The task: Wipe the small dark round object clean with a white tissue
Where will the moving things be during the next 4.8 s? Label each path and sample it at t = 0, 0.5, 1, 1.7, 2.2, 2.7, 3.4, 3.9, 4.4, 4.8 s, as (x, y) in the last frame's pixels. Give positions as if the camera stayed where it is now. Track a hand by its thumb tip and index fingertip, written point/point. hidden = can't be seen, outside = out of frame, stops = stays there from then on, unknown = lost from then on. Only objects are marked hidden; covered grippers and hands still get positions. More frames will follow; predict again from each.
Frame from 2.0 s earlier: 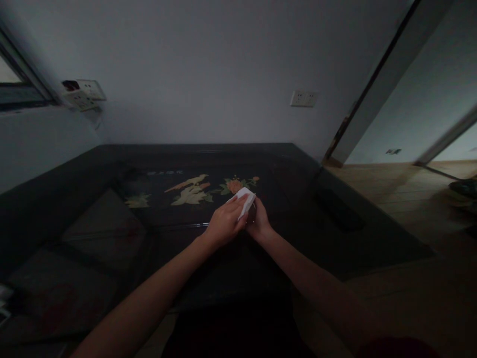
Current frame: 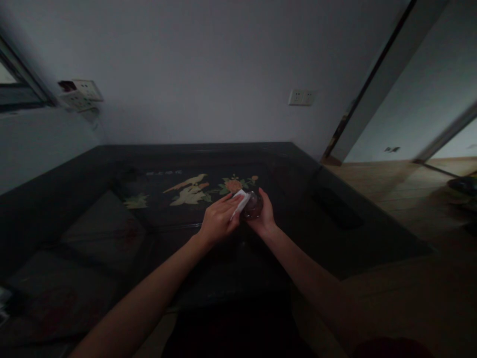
left hand: (238, 213)/(250, 202) (239, 207)/(246, 201) (236, 209)/(247, 196) (232, 206)/(240, 207) (235, 217)/(249, 209) (232, 208)/(246, 199) (229, 212)/(239, 214) (242, 223)/(257, 211) (239, 208)/(248, 198) (230, 204)/(237, 207)
right hand: (258, 191)/(249, 191) (248, 195)/(241, 194) (250, 193)/(243, 194) (255, 191)/(244, 194) (261, 190)/(252, 192) (251, 193)/(241, 196) (259, 188)/(246, 190) (253, 193)/(247, 195) unknown

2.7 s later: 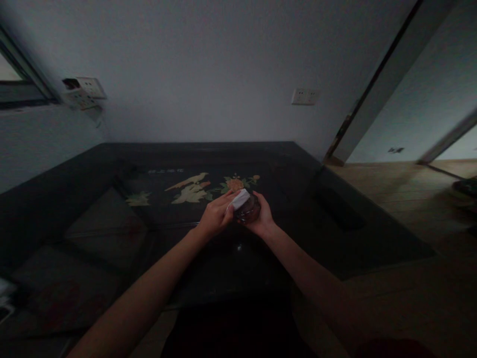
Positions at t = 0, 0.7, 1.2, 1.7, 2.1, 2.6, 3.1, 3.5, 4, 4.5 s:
small dark round glass object: (249, 208) (256, 201) (256, 204) (251, 206) (248, 207) (255, 203) (252, 205) (250, 207) (257, 200) hidden
white tissue: (240, 199) (238, 200) (248, 207) (244, 199) (236, 197) (243, 205) (244, 201) (237, 196) (244, 203) (243, 199)
left hand: (233, 207)/(246, 199) (229, 211)/(240, 213) (243, 222)/(258, 210) (239, 207)/(248, 197) (230, 203)/(238, 206) (238, 219)/(253, 208) (243, 212)/(251, 198) (234, 204)/(239, 209) (240, 219)/(254, 207) (242, 210)/(249, 201)

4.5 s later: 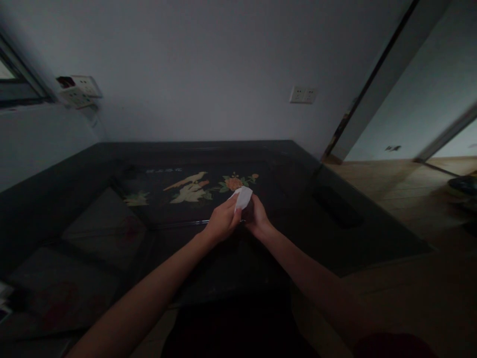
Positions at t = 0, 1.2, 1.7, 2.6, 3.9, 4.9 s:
small dark round glass object: hidden (255, 200) (250, 209) (253, 193) (274, 189) (275, 190)
white tissue: (243, 198) (247, 203) (247, 201) (227, 201) (237, 206) (237, 205)
left hand: (241, 209)/(249, 199) (244, 218)/(254, 212) (243, 214)/(253, 205) (215, 193)/(222, 193) (230, 199)/(233, 196) (229, 199)/(231, 197)

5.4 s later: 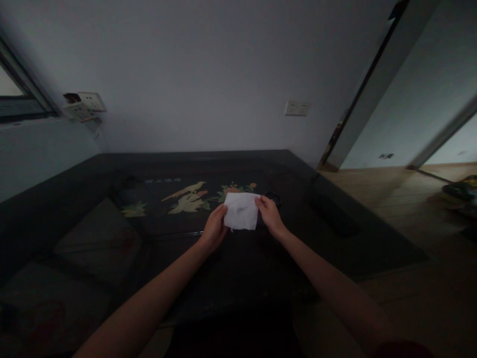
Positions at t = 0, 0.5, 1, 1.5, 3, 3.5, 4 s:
white tissue: (241, 211) (243, 215) (256, 214) (290, 230) (286, 233) stops
left hand: (229, 207)/(233, 204) (236, 212)/(225, 196) (248, 222)/(246, 205) (284, 239)/(281, 222) (230, 222)/(227, 231) (227, 216)/(224, 230) (227, 218)/(224, 232)
right hand: (254, 198)/(256, 207) (254, 199)/(257, 208) (264, 196)/(265, 204) (293, 215)/(292, 219) (238, 217)/(244, 234) (222, 221)/(225, 235) (222, 223)/(225, 237)

